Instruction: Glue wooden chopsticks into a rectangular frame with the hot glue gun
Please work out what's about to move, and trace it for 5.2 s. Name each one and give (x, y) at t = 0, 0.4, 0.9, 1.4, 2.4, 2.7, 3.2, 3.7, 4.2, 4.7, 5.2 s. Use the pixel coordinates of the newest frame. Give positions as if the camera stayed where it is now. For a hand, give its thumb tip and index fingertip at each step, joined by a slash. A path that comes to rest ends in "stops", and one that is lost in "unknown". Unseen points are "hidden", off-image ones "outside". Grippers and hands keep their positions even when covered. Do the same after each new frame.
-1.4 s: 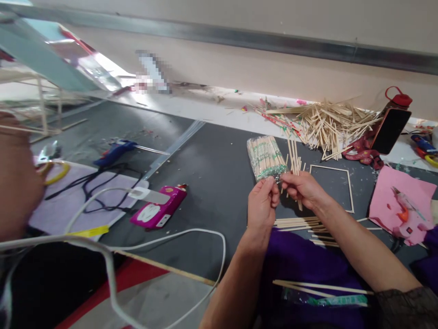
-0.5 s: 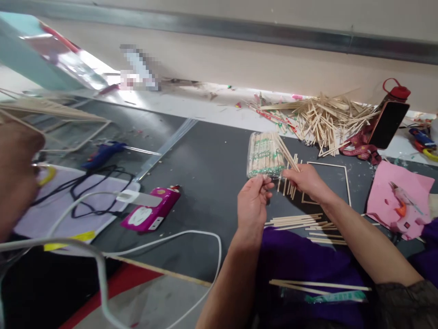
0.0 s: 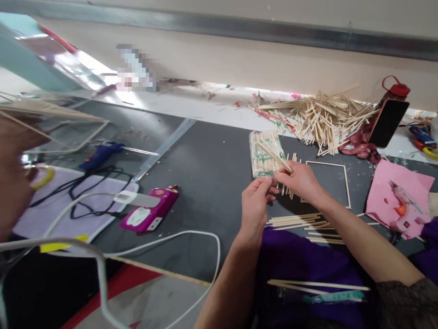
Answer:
bunch of bare wooden chopsticks: (279, 161) (290, 151) (274, 156) (262, 157) (253, 161) (253, 157) (288, 158) (271, 163) (314, 133) (318, 131) (288, 157)
clear plastic chopstick bag: (266, 155) (266, 156) (268, 156) (264, 155) (262, 156) (262, 156) (260, 159) (266, 159) (268, 154) (261, 146) (256, 157)
bundle of green-printed wrapped chopsticks: (266, 154) (265, 155) (268, 155) (264, 153) (263, 155) (264, 155) (261, 158) (266, 158) (265, 158) (260, 158) (254, 159)
left hand: (274, 177)/(275, 182) (269, 178)/(269, 183) (275, 178)/(276, 184) (265, 174)/(264, 187) (262, 176)/(266, 190) (262, 176)/(268, 189) (258, 173)/(257, 187) (275, 177)/(274, 191) (257, 176)/(259, 192) (221, 162)/(230, 171) (279, 161)/(281, 163)
right hand: (279, 175)/(283, 179) (289, 164)/(292, 170) (277, 174)/(280, 178) (270, 175)/(273, 178) (265, 177)/(266, 179) (267, 173)/(267, 173) (280, 172)/(280, 174) (285, 174)/(283, 175) (314, 149)/(307, 148) (307, 143)/(306, 139) (287, 175)/(282, 170)

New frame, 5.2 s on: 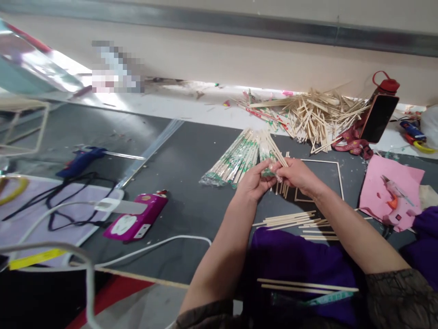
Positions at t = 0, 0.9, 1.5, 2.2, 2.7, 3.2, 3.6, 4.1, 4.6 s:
bunch of bare wooden chopsticks: (279, 156) (290, 148) (289, 147) (280, 135) (296, 138) (309, 89) (296, 122) (293, 140) (284, 141)
clear plastic chopstick bag: (246, 157) (248, 158) (247, 158) (246, 157) (248, 155) (257, 143) (262, 148) (257, 145) (245, 132)
bundle of green-printed wrapped chopsticks: (243, 160) (245, 160) (243, 161) (242, 161) (242, 163) (247, 162) (260, 169) (257, 166) hidden
left hand: (271, 160)/(273, 162) (272, 160)/(271, 160) (273, 165)/(271, 163) (257, 157)/(267, 160) (272, 169)/(271, 164) (276, 173)/(265, 164) (252, 135)/(248, 131) (244, 114)/(241, 114) unknown
right hand: (279, 174)/(273, 170) (289, 162)/(285, 160) (286, 163)/(282, 159) (277, 155)/(274, 150) (287, 149)/(284, 145) (294, 109)/(293, 104) (284, 139)/(282, 135) (285, 154)/(283, 149) (277, 158)/(276, 153)

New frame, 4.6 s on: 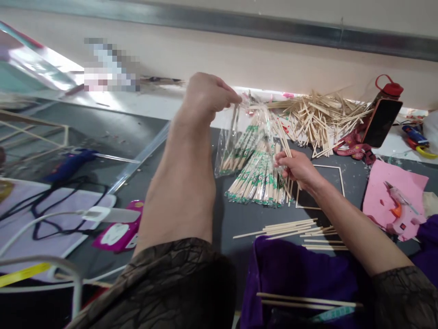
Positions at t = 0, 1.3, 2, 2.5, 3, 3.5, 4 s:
bunch of bare wooden chopsticks: (286, 146) (295, 117) (301, 118) (305, 119) (298, 226) stops
clear plastic chopstick bag: (246, 137) (249, 120) (287, 136) (262, 109) (243, 98) (280, 128) (284, 143)
right hand: (279, 163)/(277, 159) (274, 130)/(279, 129) unknown

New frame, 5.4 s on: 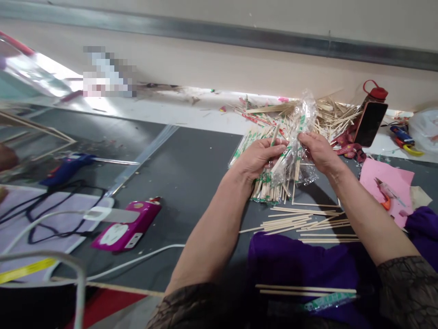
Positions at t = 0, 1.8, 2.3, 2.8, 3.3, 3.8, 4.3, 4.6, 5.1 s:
clear plastic chopstick bag: (298, 137) (312, 139) (321, 132) (329, 133) (343, 131) (340, 131) (343, 136) (334, 139) (337, 137)
wrapped chopstick pair: (275, 137) (274, 144) (275, 146) (297, 152) (302, 155) (294, 150) (255, 146) (266, 144) (305, 156)
wrapped chopstick pair: hidden (304, 141) (304, 139) (316, 145) (332, 141) (320, 127) (263, 127) (280, 114) (322, 134)
wrapped chopstick pair: hidden hidden hidden hidden (342, 143) (343, 135) (340, 148) (328, 150) (331, 145)
left hand: (288, 149)/(286, 147) (289, 149)/(282, 148) (291, 151)/(283, 156) (301, 152)/(298, 162) (324, 158)/(318, 163) (314, 159)/(304, 162) (272, 145)/(271, 138) (287, 143)/(283, 146) (322, 163)/(317, 167)

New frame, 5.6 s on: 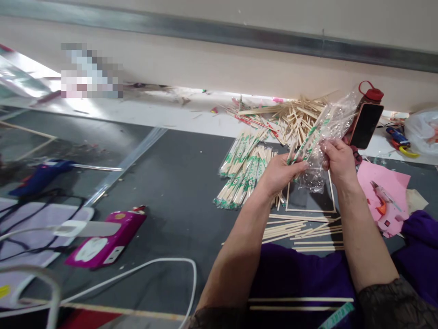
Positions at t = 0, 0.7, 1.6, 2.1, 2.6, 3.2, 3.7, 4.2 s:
clear plastic chopstick bag: (326, 142) hidden (357, 132) (313, 158) (287, 178) (296, 165) (297, 161) (293, 151)
wrapped chopstick pair: (290, 159) (250, 147) hidden hidden hidden hidden hidden hidden
wrapped chopstick pair: (311, 135) (258, 133) hidden hidden hidden hidden hidden hidden
wrapped chopstick pair: (319, 137) (257, 138) hidden hidden hidden hidden hidden hidden
left hand: (310, 164)/(303, 168) (258, 155)/(258, 159) (264, 174)/(264, 154) (277, 139)/(277, 140) (265, 138)/(262, 142) (292, 160)/(282, 132) (295, 173)/(291, 163) (299, 155)/(292, 159)

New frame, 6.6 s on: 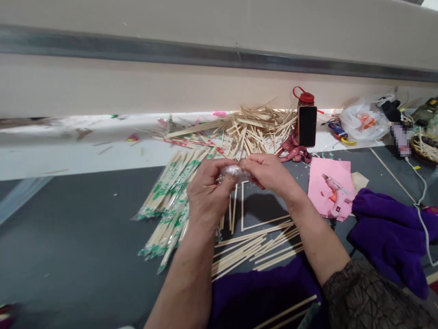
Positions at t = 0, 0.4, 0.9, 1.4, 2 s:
clear plastic chopstick bag: (234, 172) (222, 167) (229, 169) (227, 174) (227, 180)
right hand: (239, 161)/(246, 176) (229, 169)/(225, 163) (243, 166)/(240, 168) (237, 170)/(231, 170) (233, 173)/(230, 177)

